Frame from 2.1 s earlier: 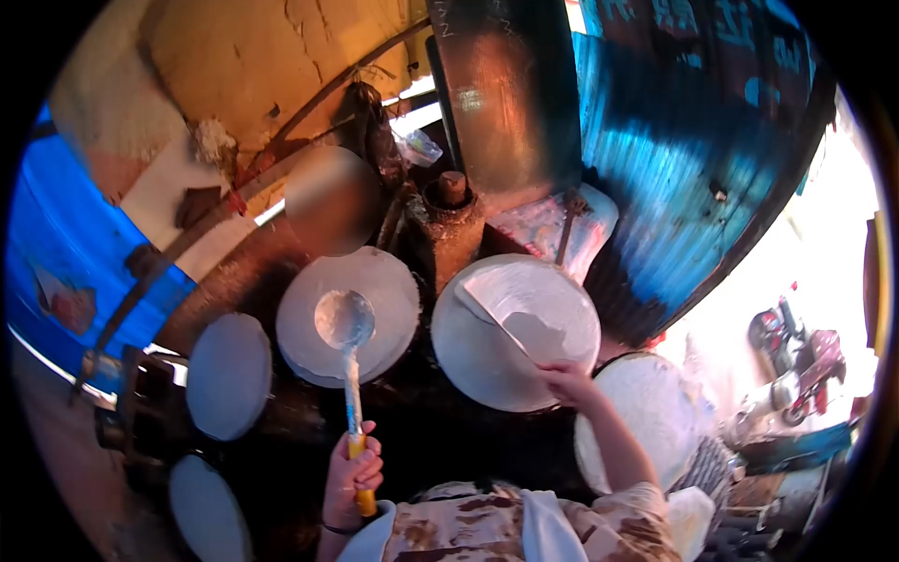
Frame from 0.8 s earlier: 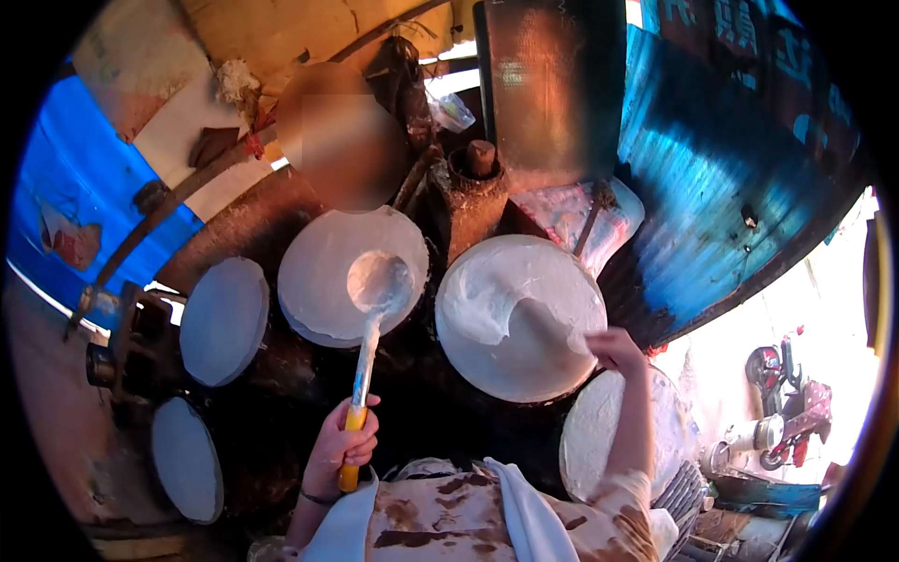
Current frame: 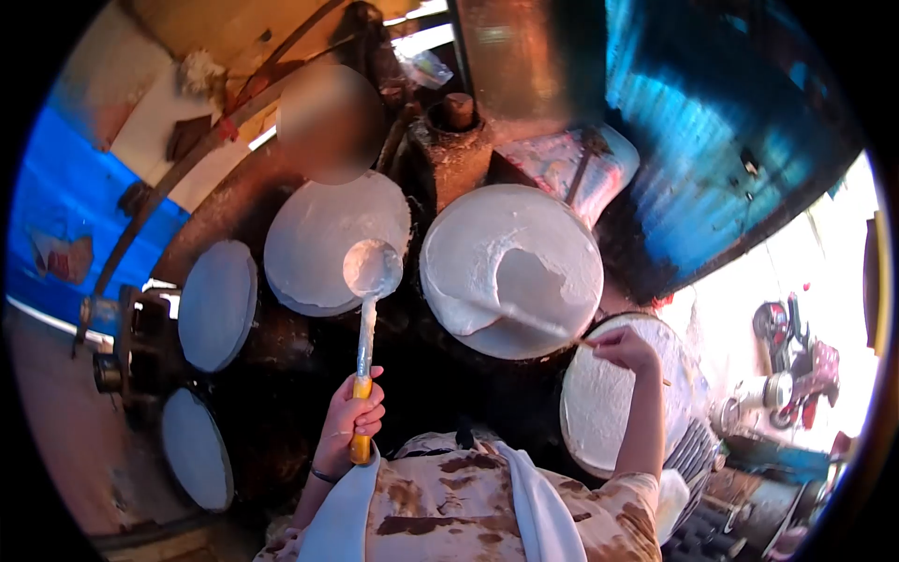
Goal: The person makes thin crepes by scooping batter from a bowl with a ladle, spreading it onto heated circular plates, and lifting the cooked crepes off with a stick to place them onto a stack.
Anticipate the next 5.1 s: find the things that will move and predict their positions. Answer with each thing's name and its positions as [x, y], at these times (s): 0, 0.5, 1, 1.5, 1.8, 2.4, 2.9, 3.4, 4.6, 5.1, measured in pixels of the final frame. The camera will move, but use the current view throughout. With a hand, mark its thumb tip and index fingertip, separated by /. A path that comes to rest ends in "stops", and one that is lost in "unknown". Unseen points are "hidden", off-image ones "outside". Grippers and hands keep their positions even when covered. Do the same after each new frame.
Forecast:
metal ladle with yellow handle: [367, 337] [321, 404] [301, 424] [330, 402] [347, 398] [364, 402] [374, 354] [465, 336] [315, 356] [303, 399]
long flat wooden spreader stick: [545, 327] [450, 324] [501, 377] [521, 379] [566, 355] [535, 363] [532, 340] [477, 348] [595, 309] [473, 382]
left hand: [376, 397]/[381, 367] [332, 452]/[335, 425] [314, 463]/[318, 442] [338, 451]/[343, 429] [348, 444]/[356, 420] [361, 450]/[372, 428] [373, 403]/[392, 376] [485, 374]/[474, 362] [312, 394]/[319, 391] [308, 427]/[311, 422]
right hand: [591, 328]/[584, 322] [433, 354]/[435, 339] [474, 377]/[471, 385] [511, 397]/[511, 396] [560, 353]/[554, 350] [526, 349]/[532, 335] [526, 360]/[526, 346] [479, 365]/[480, 350] [602, 323]/[605, 314] [459, 420]/[465, 408]

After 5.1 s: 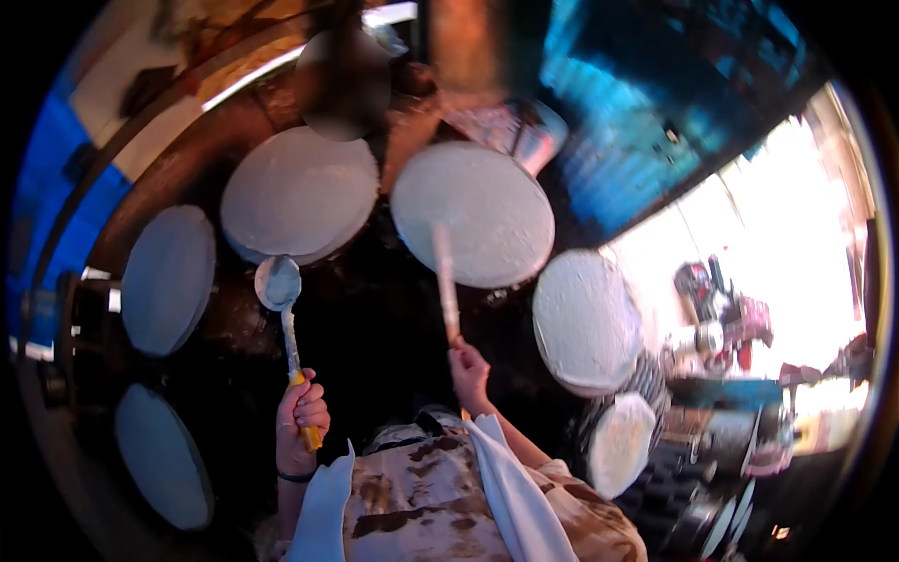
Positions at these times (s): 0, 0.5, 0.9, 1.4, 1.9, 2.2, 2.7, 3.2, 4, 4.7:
metal ladle with yellow handle: [291, 344] [371, 321] [493, 282] [452, 288] [512, 287] [553, 293] [591, 302] [578, 312] [460, 389] [322, 548]
long flat wooden spreader stick: [449, 309] [619, 349] [636, 337] [695, 238] [754, 374] [695, 395] [745, 412] [622, 405] [634, 337] [389, 470]
thin round crepe: [587, 320] [587, 320] [602, 307] [649, 284] [691, 405] [670, 427] [696, 426] [646, 439] stops
left hand: [299, 377]/[304, 368] [374, 360]/[386, 350] [478, 327]/[494, 319] [441, 331]/[454, 323] [493, 318]/[508, 314] [534, 319]/[547, 316] [574, 325]/[586, 324] [562, 332]/[575, 333] [460, 418]/[471, 414] [347, 544]/[347, 545]
right hand: [443, 349]/[445, 337] [605, 357]/[598, 362] [625, 343]/[623, 346] [658, 296]/[653, 309] [728, 396]/[723, 403] [692, 427]/[691, 433] [733, 428]/[729, 434] [622, 426]/[620, 426] [620, 358]/[618, 354] [433, 483]/[420, 472]

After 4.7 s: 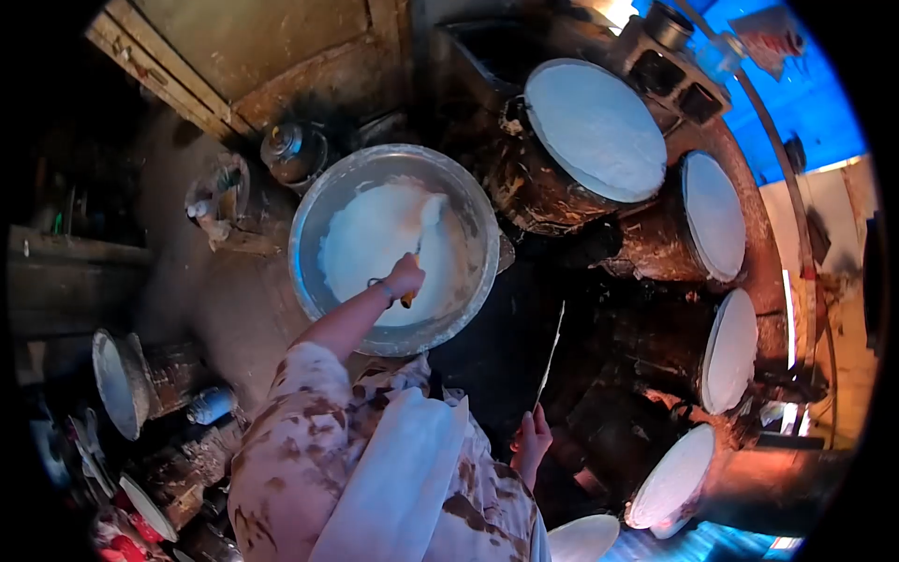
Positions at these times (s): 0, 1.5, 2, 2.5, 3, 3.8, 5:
metal ladle with yellow handle: [421, 242] [334, 254] [646, 374] outside outside [609, 542] [633, 560]
long flat wooden spreader stick: [546, 372] [448, 254] [620, 400] outside outside outside outside
left hand: [422, 275]/[418, 273] [317, 310]/[333, 290] [575, 419]/[594, 402] outside outside [597, 530]/[603, 529] outside/[614, 557]
right hand: [528, 411]/[533, 399] [475, 313]/[479, 285] [576, 434]/[601, 431] outside outside outside/[533, 560] outside

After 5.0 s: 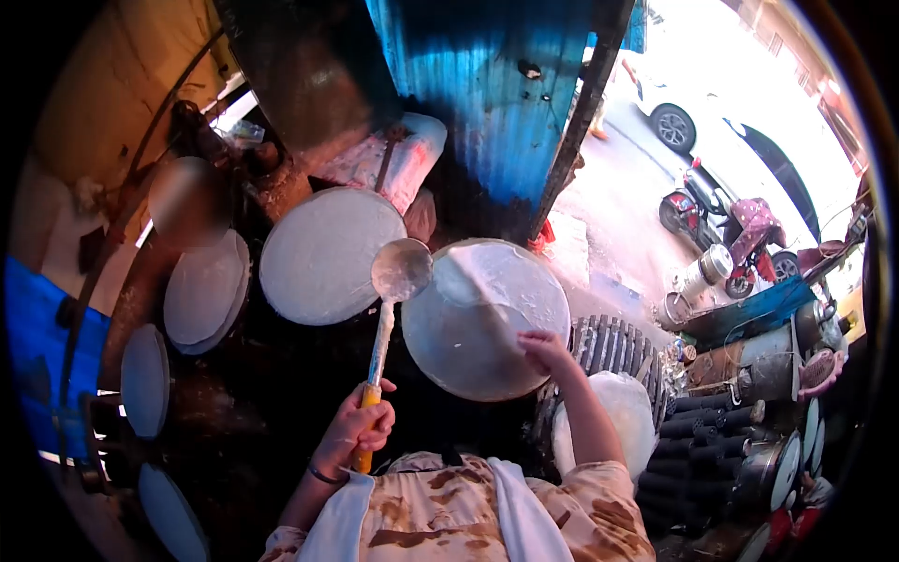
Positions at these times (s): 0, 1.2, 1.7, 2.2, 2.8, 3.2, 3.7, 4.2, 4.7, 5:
metal ladle with yellow handle: [381, 344] [328, 352] [338, 353] [313, 376] [263, 409] [291, 400] [329, 392] [437, 384] [417, 397] [389, 393]
long flat wooden spreader stick: [503, 318] [486, 338] [488, 354] [467, 359] [426, 397] [454, 408] [519, 408] [546, 372] [490, 381] [479, 390]
left hand: [379, 407]/[386, 391] [363, 420]/[356, 393] [370, 409]/[363, 385] [332, 436]/[329, 410] [278, 459]/[281, 439] [300, 455]/[304, 434] [333, 445]/[338, 423] [421, 430]/[432, 414] [405, 439]/[415, 423] [384, 437]/[393, 421]
right hand: [526, 346]/[521, 345] [530, 359]/[523, 358] [550, 374]/[542, 372] [482, 387]/[476, 377] [422, 401]/[420, 407] [453, 422]/[450, 421] [518, 427]/[518, 420] [541, 390]/[548, 379] [498, 393]/[501, 381] [473, 409]/[473, 397]

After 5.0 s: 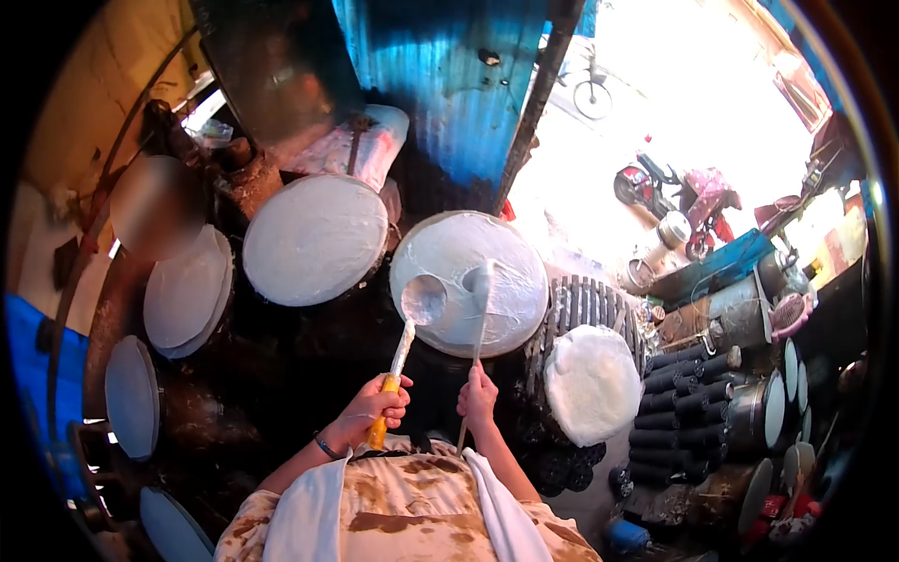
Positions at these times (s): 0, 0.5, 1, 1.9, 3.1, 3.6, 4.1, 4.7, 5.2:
metal ladle with yellow handle: [402, 351] [445, 300] [425, 335] [313, 369] [148, 416] [155, 446] [163, 473] [191, 412] [223, 360]
long flat wooden spreader stick: [478, 348] [489, 366] [462, 348] [538, 376] [261, 296] [181, 343] [116, 253] [293, 194] [655, 339]
thin round crepe: [187, 289] [187, 289] [187, 289] [187, 289] [187, 289] [182, 292] [140, 250] [367, 268] [558, 287]
left hand: [403, 396]/[408, 380] [458, 345]/[450, 332] [426, 356]/[429, 354] [317, 396]/[318, 394] [172, 435]/[170, 428] unknown
right hand: [475, 367]/[472, 357] [495, 386]/[487, 383] [464, 370]/[454, 361] [514, 361]/[514, 354] [247, 315]/[252, 301] [185, 332]/[187, 329] [146, 239]/[140, 239] [344, 196]/[354, 194] [625, 352]/[619, 355]

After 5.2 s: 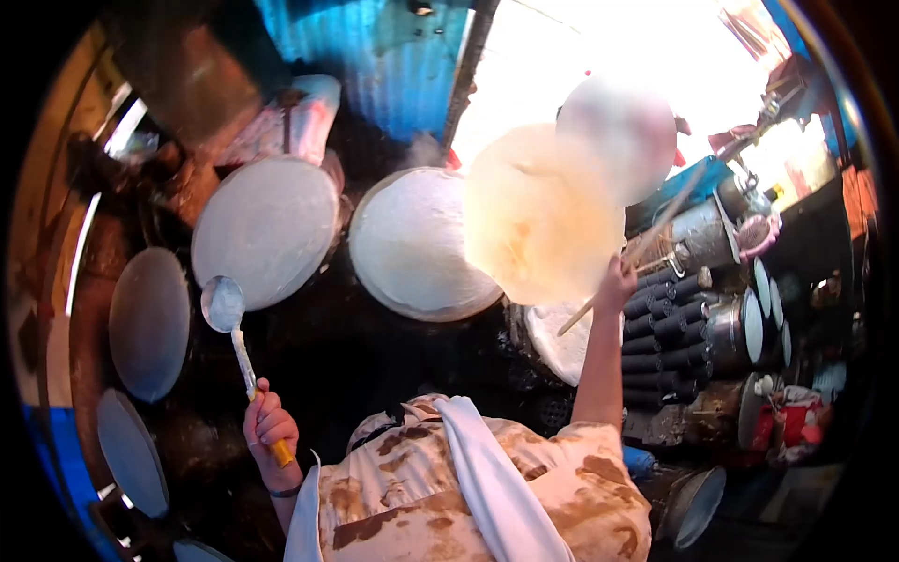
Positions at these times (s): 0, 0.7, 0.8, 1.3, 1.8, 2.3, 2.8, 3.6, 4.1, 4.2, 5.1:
metal ladle with yellow handle: [244, 362] [269, 420] [264, 463] outside outside outside outside outside [101, 312] [114, 301] [85, 351]
long flat wooden spreader stick: [639, 250] hidden hidden hidden [270, 526] [344, 558] outside [167, 527] [157, 316] [165, 310] [142, 335]
thin round crepe: [542, 214] [551, 300] [551, 300] hidden hidden hidden hidden hidden hidden hidden hidden
left hand: [258, 387]/[262, 375] [296, 416]/[301, 403] [295, 461]/[294, 451] outside [390, 560]/[388, 561] outside outside outside [114, 329]/[111, 318] [124, 319]/[118, 305] [100, 370]/[93, 357]
right hand: [614, 264]/[609, 268] [580, 366]/[573, 371] [577, 340]/[572, 343] [289, 364]/[287, 358] [312, 519]/[299, 514] [343, 544]/[340, 544] outside [202, 528]/[183, 525] [164, 332]/[163, 318] [168, 322]/[168, 313] [123, 317]/[129, 317]

